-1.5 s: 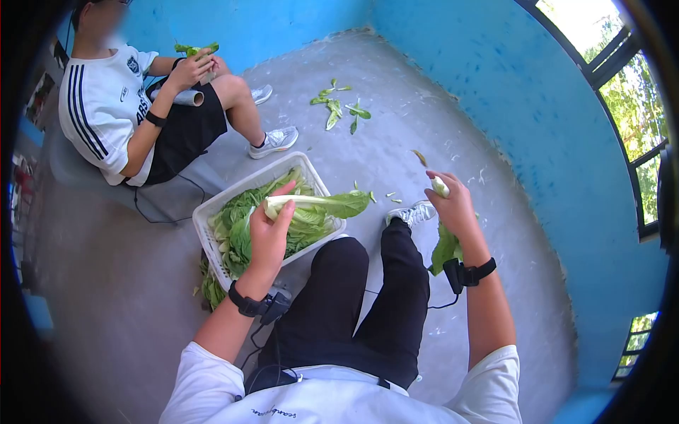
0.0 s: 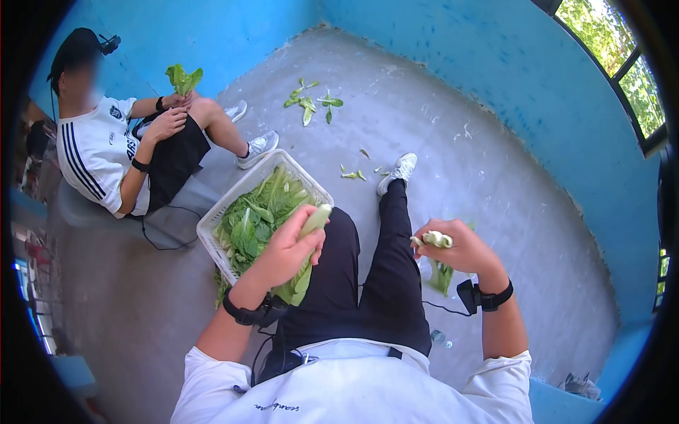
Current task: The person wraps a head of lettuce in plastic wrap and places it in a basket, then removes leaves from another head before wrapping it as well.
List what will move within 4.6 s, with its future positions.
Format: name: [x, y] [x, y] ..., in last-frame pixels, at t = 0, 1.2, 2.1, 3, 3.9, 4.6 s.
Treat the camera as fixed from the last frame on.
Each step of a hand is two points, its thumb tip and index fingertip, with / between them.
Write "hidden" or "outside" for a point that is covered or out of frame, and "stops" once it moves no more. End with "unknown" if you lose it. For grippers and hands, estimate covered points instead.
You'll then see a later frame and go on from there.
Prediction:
small lettuce heart: [308, 242] [349, 263] [332, 269] [333, 249] [342, 246] [358, 245]
bunch of loose lettuce leaves: [439, 260] [391, 273] [417, 234] [430, 259] [399, 256] [391, 250]
left hand: [321, 235]/[327, 222] [362, 252]/[366, 237] [343, 250]/[340, 234] [347, 238]/[352, 234] [361, 228]/[353, 220] [361, 223]/[363, 212]
right hand: [420, 251]/[416, 243] [373, 237]/[383, 231] [398, 201]/[402, 198] [429, 216]/[425, 215] [385, 222]/[384, 216] [366, 223]/[379, 209]

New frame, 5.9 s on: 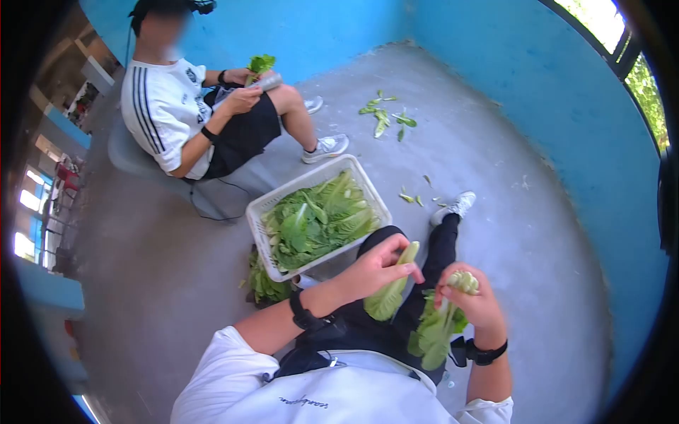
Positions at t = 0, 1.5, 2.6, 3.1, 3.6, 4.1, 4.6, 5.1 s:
small lettuce heart: [394, 282] [407, 293] [395, 280] [372, 248] [380, 269] [383, 285] [397, 284] [389, 278]
bunch of loose lettuce leaves: [441, 318] [427, 311] [439, 310] [447, 306] [427, 307] [421, 307] [415, 301] [431, 312]
left hand: [413, 267]/[415, 256] [416, 290]/[428, 260] [406, 291]/[415, 272] [382, 262]/[390, 245] [394, 272]/[391, 257] [396, 265]/[406, 256] [402, 280]/[406, 270] [391, 279]/[396, 271]
right hand: [441, 291]/[442, 282] [423, 281]/[431, 273] [427, 293]/[427, 284] [435, 284]/[434, 278] [441, 279]/[442, 277] [418, 275]/[424, 274] [406, 286]/[416, 276] [421, 290]/[417, 285]

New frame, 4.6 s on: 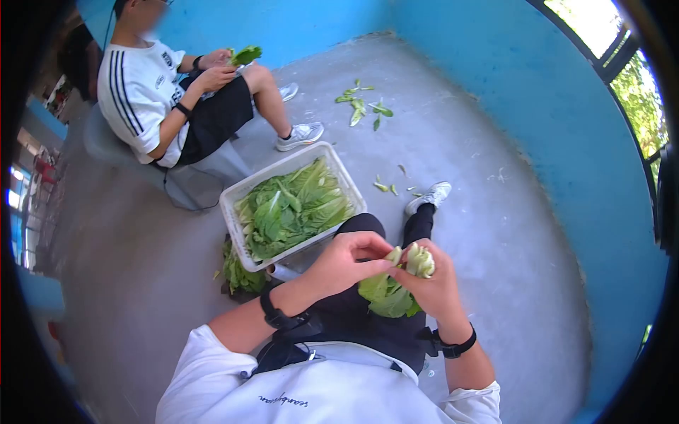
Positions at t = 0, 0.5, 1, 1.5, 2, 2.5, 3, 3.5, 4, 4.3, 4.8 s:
small lettuce heart: [386, 265] [369, 255] [374, 256] [371, 266] [373, 275] [374, 272] [362, 261] [345, 253] [377, 210] [393, 189] [393, 189]
bunch of loose lettuce leaves: [402, 284] [419, 296] [406, 292] [399, 293] [405, 287] [403, 293] [400, 291] [414, 296] [429, 278] [429, 275] [418, 294]
left hand: [388, 262]/[391, 252] [378, 260]/[382, 253] [378, 264]/[375, 251] [377, 259]/[385, 243] [383, 268]/[388, 257] [371, 275]/[380, 265] [362, 263]/[370, 254] [355, 248]/[365, 246] [433, 229]/[431, 209] [441, 286]/[448, 236] [435, 302]/[440, 287]
right hand: [392, 269]/[403, 258] [407, 273]/[403, 268] [404, 266]/[404, 259] [399, 266]/[402, 260] [389, 275]/[399, 264] [395, 278]/[398, 268] [405, 271]/[409, 262] [435, 272]/[436, 262] [452, 256]/[453, 247] [434, 253]/[438, 241] [428, 269]/[435, 261]

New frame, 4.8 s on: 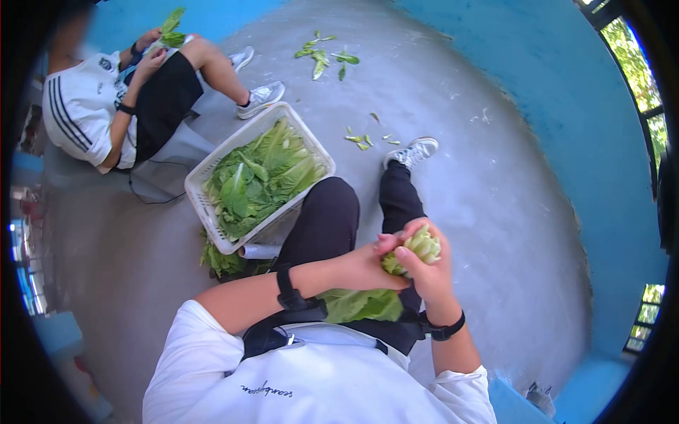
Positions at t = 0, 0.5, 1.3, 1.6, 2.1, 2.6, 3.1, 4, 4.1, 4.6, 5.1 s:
bunch of loose lettuce leaves: [387, 278] [373, 277] [378, 241] [400, 255] [386, 225] [388, 195] [388, 197] [381, 200] [381, 200] [379, 195] [374, 213]
large romaine lettuce head: hidden hidden hidden hidden [293, 181] [293, 181] [291, 180] [278, 174] [271, 173] [270, 173] [271, 180]
left hand: [410, 285]/[416, 264] [366, 295]/[393, 266] [324, 219]/[354, 227] [269, 188]/[295, 189] [274, 179]/[271, 171] [299, 181]/[295, 163] [303, 177]/[299, 168] [282, 171]/[280, 160] [275, 168]/[271, 157] [263, 145]/[268, 141] [260, 151]/[269, 140]
right hand: [396, 249]/[403, 237] [437, 237]/[432, 224] [464, 187]/[458, 184] [477, 196]/[470, 193] [447, 165]/[445, 167] [438, 151]/[440, 155] [436, 155]/[438, 159] [428, 153]/[432, 160] [428, 154]/[432, 160] [417, 153]/[424, 160] [385, 187]/[392, 183]

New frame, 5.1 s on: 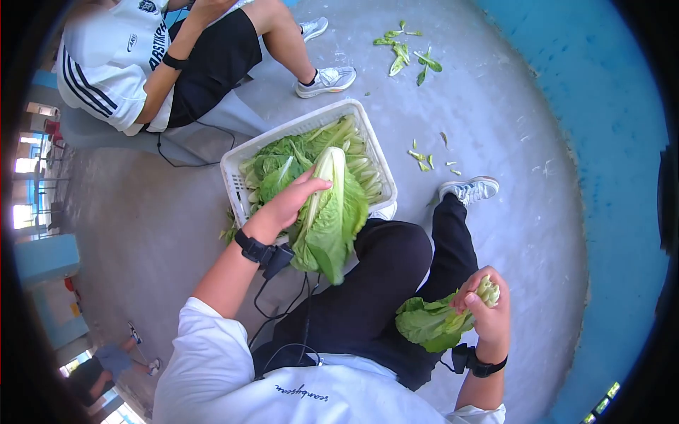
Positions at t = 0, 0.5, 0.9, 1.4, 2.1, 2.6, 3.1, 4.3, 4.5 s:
bunch of loose lettuce leaves: [443, 316] [450, 336] [451, 317] [442, 328] [445, 378] [430, 398] [427, 392] stops
large romaine lettuce head: [330, 212] [329, 193] [327, 199] [320, 209] [323, 265] [353, 312] [372, 335] [379, 353] [378, 352]
left hand: [328, 183]/[338, 163] [344, 194]/[344, 161] [343, 199]/[337, 179] [339, 190]/[332, 171] [341, 264]/[333, 209] [387, 323]/[382, 257] [408, 348]/[405, 284] [412, 368]/[419, 336] [411, 369]/[418, 339]
right hand: [464, 294]/[472, 289] [484, 314]/[491, 310] [485, 293]/[489, 290] [464, 304]/[472, 299] [448, 358]/[455, 352] [440, 372]/[447, 368] [439, 368]/[454, 364] [423, 359]/[442, 351] [424, 363]/[445, 355]

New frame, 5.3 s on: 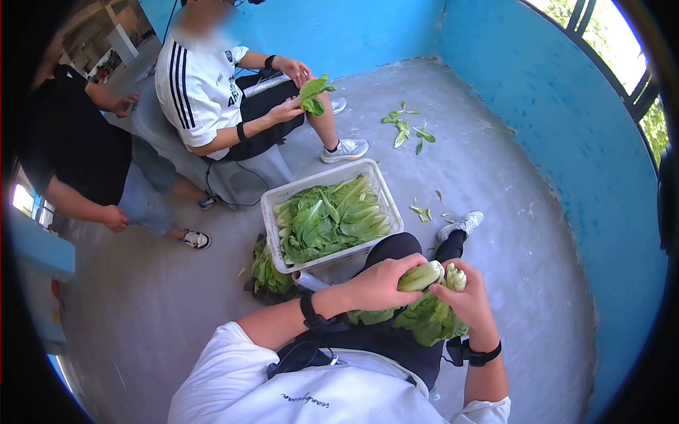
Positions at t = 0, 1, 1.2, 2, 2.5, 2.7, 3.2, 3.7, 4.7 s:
bunch of loose lettuce leaves: [438, 311] [425, 322] [432, 313] [448, 305] [446, 298] [453, 307] [454, 327] [454, 324] [423, 313]
large romaine lettuce head: [395, 293] [386, 301] [384, 286] [355, 253] [388, 266] [394, 282] [363, 269] [344, 207] [353, 219]
left hand: [422, 295]/[428, 270] [414, 302]/[423, 266] [409, 293]/[415, 256] [360, 243]/[362, 222] [391, 256]/[394, 237] [397, 273]/[401, 242] [372, 247]/[374, 222] [366, 216]/[360, 190] [434, 329]/[438, 318]
right hand: [430, 287]/[440, 276] [420, 291]/[428, 281] [425, 284]/[432, 277] [457, 276]/[465, 275] [472, 254]/[471, 250] [492, 265]/[488, 258] [501, 271]/[499, 264] [495, 271]/[495, 267] [429, 312]/[440, 247]

